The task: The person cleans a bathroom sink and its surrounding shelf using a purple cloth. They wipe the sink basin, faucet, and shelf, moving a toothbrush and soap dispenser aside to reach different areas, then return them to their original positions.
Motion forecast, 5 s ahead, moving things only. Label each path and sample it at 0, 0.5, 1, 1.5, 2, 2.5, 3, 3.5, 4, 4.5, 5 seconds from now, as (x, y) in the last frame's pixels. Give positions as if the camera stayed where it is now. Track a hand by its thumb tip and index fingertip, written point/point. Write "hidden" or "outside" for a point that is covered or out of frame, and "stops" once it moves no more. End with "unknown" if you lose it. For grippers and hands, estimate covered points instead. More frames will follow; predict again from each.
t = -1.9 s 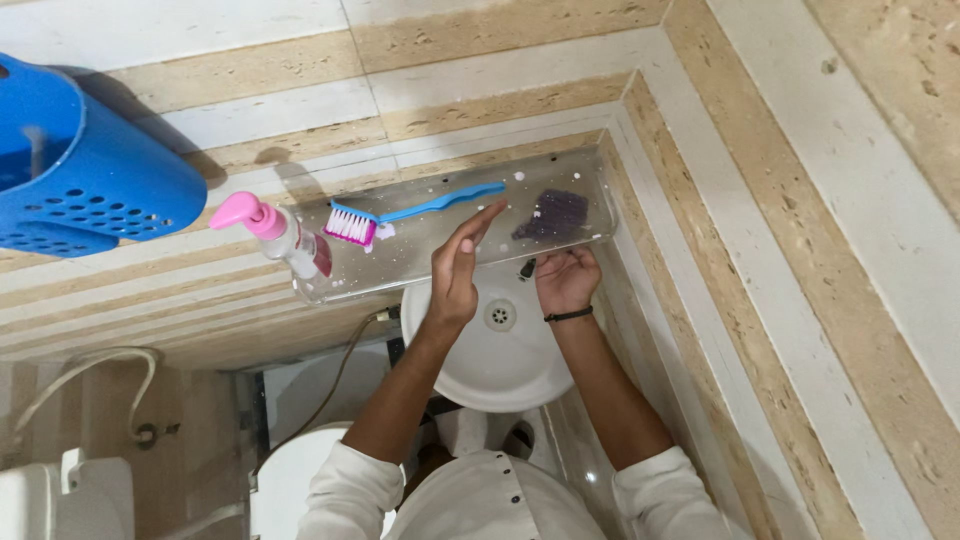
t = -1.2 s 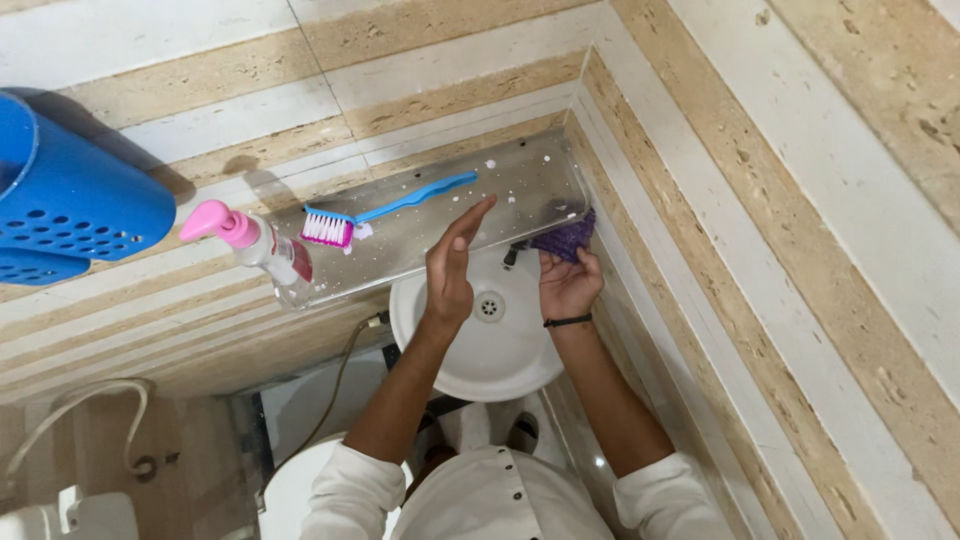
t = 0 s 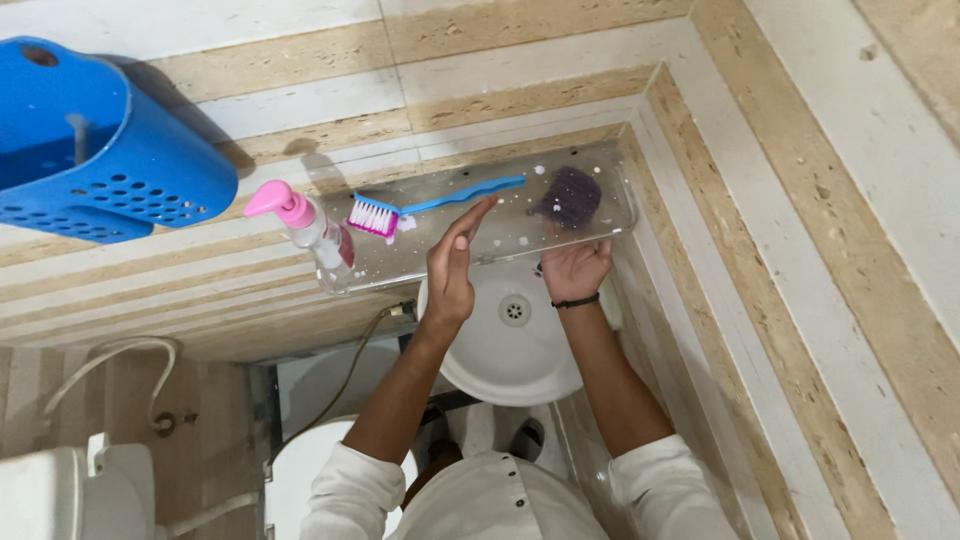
purple cloth: (569, 198) (530, 202) (474, 214) (434, 242) (418, 264) (435, 282) (508, 285) (582, 291) (584, 296) (578, 254) (574, 260)
left hand: (460, 236)/(486, 203) (424, 240)/(449, 206) (382, 255)/(409, 216) (349, 274)/(378, 233) (329, 292)/(361, 249) (346, 295)/(379, 254) (437, 296)/(468, 262) (526, 304)/(550, 280) (546, 294)/(554, 268) (531, 264)/(538, 251) (543, 255)/(548, 245)
right hand: (610, 223)/(587, 196) (568, 220)/(540, 194) (523, 221)/(489, 202) (486, 250)/(445, 234) (464, 268)/(423, 256) (452, 296)/(440, 276) (515, 300)/(513, 274) (592, 298)/(593, 283) (596, 293)/(595, 275) (563, 252)/(585, 231) (566, 232)/(576, 225)

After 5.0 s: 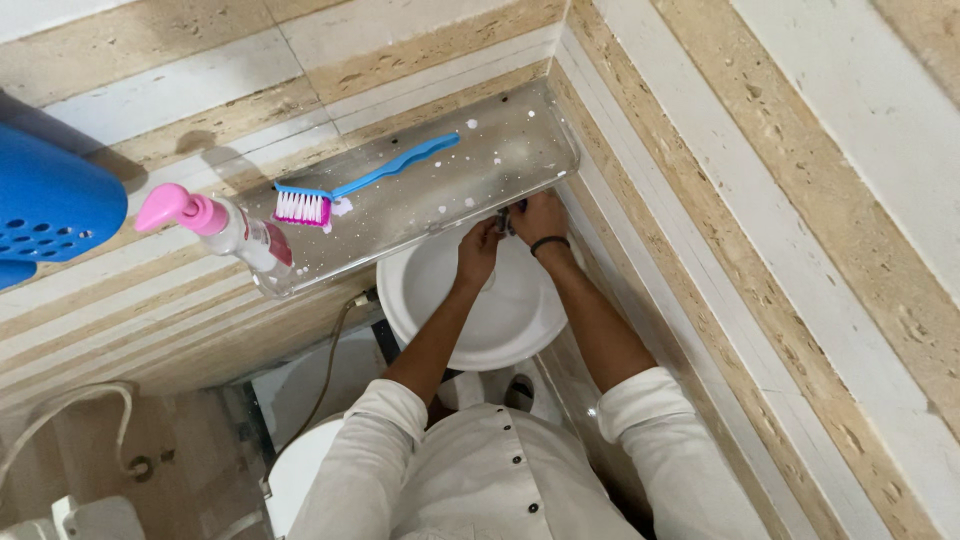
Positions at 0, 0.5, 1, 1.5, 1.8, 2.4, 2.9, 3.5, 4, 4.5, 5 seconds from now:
purple cloth: (524, 229) (521, 235) (519, 241) (499, 240) (499, 236) (502, 236) (504, 243) (518, 234) (501, 241) (488, 248) (485, 244)
left hand: (494, 229)/(497, 218) (497, 230)/(497, 220) (480, 237)/(481, 228) (454, 247)/(456, 235) (453, 248)/(455, 237) (435, 244)/(447, 239) (430, 248)/(442, 238) (434, 255)/(444, 244) (431, 258)/(442, 247) (418, 259)/(429, 248) (412, 260)/(425, 250)
right hand: (511, 202)/(520, 193) (519, 198)/(521, 193) (504, 234)/(525, 212) (506, 241)/(505, 233) (513, 231)/(506, 226) (518, 235)/(510, 227) (506, 246)/(517, 232) (512, 242)/(527, 225) (507, 247)/(515, 237) (497, 241)/(494, 232) (493, 224)/(485, 230)

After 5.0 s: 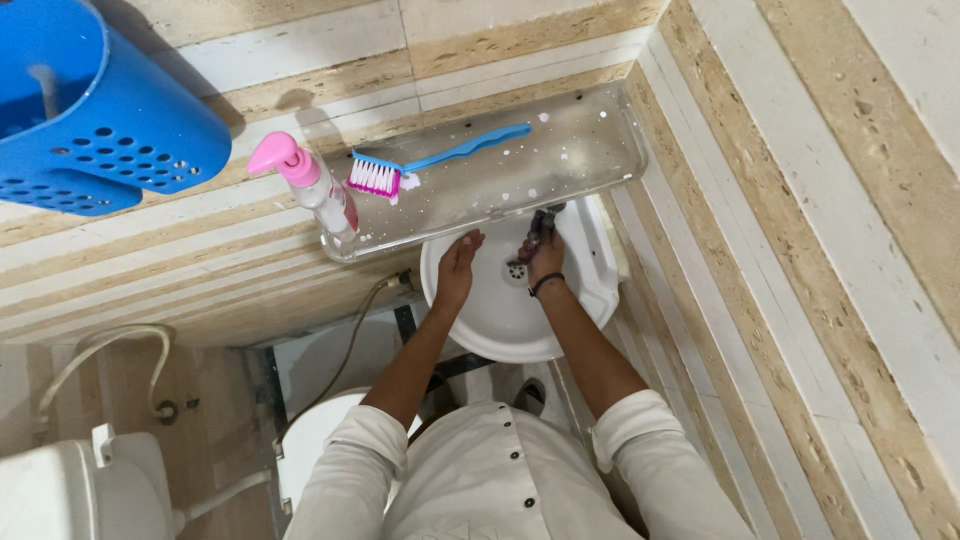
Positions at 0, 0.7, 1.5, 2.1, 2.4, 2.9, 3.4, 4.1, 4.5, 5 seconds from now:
purple cloth: (537, 234) (533, 239) (542, 240) (552, 242) (559, 234) (568, 227) (565, 227) (566, 226) (551, 239) (528, 252)
right hand: (547, 216)/(538, 220) (554, 226)/(548, 216) (560, 237)/(558, 224) (577, 238)/(574, 225) (575, 234)/(582, 221) (564, 225)/(584, 217) (562, 229)/(579, 219) (551, 235)/(571, 217) (556, 235)/(561, 229) (519, 259)/(532, 233)

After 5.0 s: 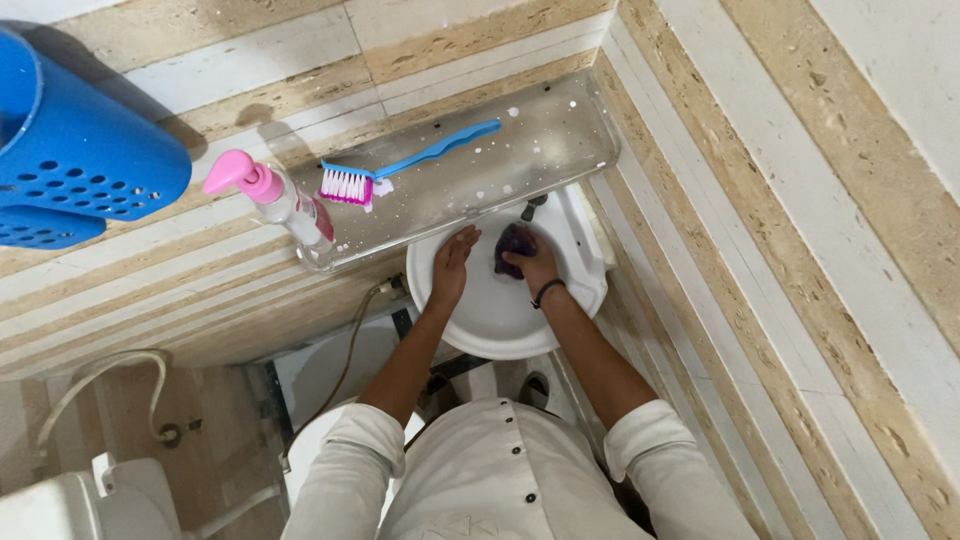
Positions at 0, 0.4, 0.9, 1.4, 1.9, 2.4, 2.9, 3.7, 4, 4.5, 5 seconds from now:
purple cloth: (514, 249) (513, 231) (518, 223) (522, 228) (524, 232) (517, 232) (514, 232) (515, 232) (517, 245) (540, 214) (520, 213)
right hand: (506, 256)/(517, 230) (516, 238)/(513, 221) (530, 228)/(525, 213) (539, 231)/(535, 218) (527, 227)/(529, 223) (523, 228)/(522, 221) (520, 222)/(514, 218) (523, 226)/(523, 219) (526, 230)/(523, 230) (542, 215)/(554, 191) (532, 231)/(520, 201)

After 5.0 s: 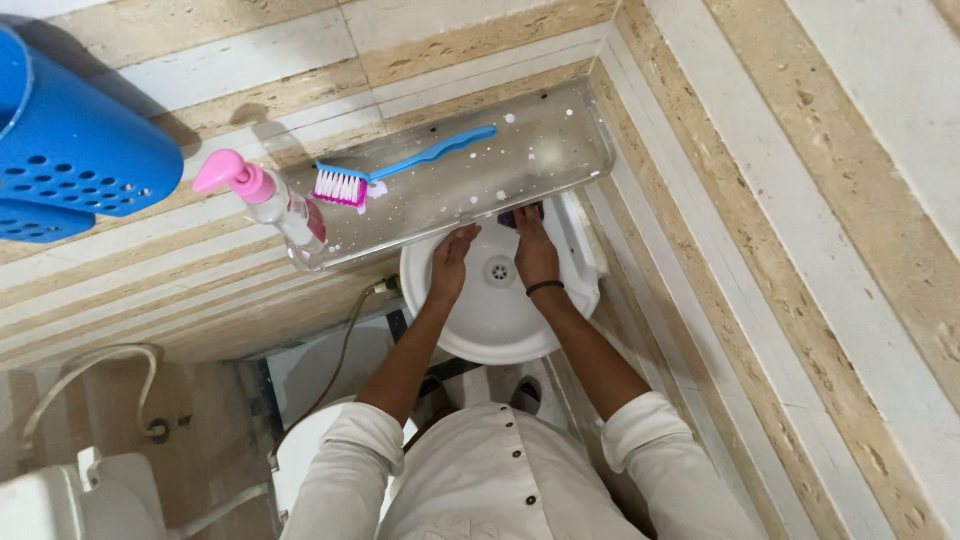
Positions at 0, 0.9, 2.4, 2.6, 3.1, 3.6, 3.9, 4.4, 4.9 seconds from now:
purple cloth: (516, 216) (531, 220) (536, 211) (521, 212) (517, 237) (484, 245) (465, 270) (523, 251) (512, 227)
left hand: (460, 235)/(473, 225) (505, 220)/(512, 209) (498, 229)/(507, 215) (489, 229)/(496, 217) (462, 242)/(470, 229) (448, 253)/(454, 236) (445, 256)/(451, 238) stops
right hand: (528, 235)/(516, 204) (538, 229)/(539, 206) (540, 220)/(543, 200) (528, 230)/(519, 207) (524, 247)/(522, 233) (490, 264)/(484, 252) (480, 283)/(461, 275) (527, 248)/(520, 247) (527, 221)/(522, 214)

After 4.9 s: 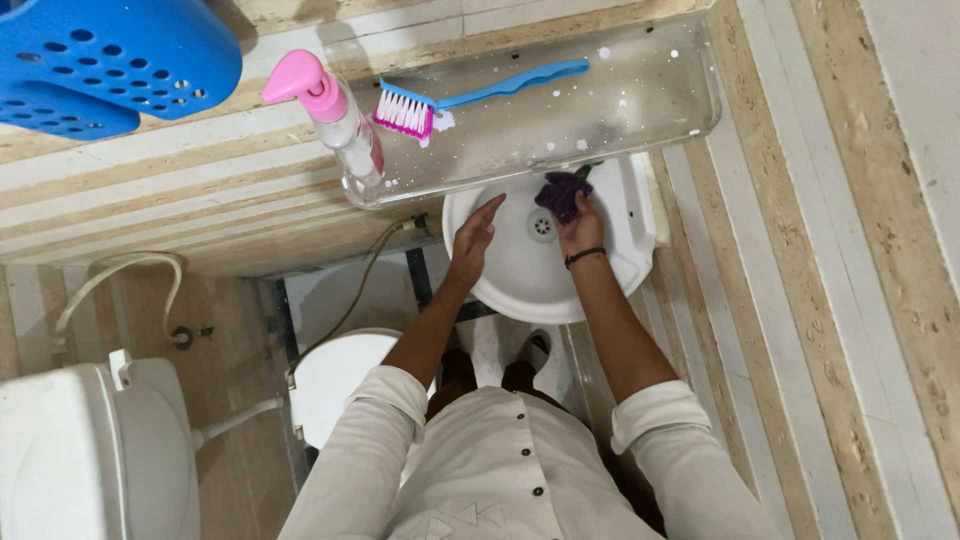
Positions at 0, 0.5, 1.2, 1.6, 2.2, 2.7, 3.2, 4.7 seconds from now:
purple cloth: (562, 195) (560, 192) (506, 204) (496, 223) (509, 262) (545, 260) (553, 232) (549, 208)
right hand: (580, 191)/(575, 182) (577, 192)/(574, 182) (512, 204)/(518, 190) (490, 239)/(492, 207) (493, 275)/(502, 253) (509, 274)/(545, 244) (517, 260)/(552, 216) (543, 219)/(540, 196)

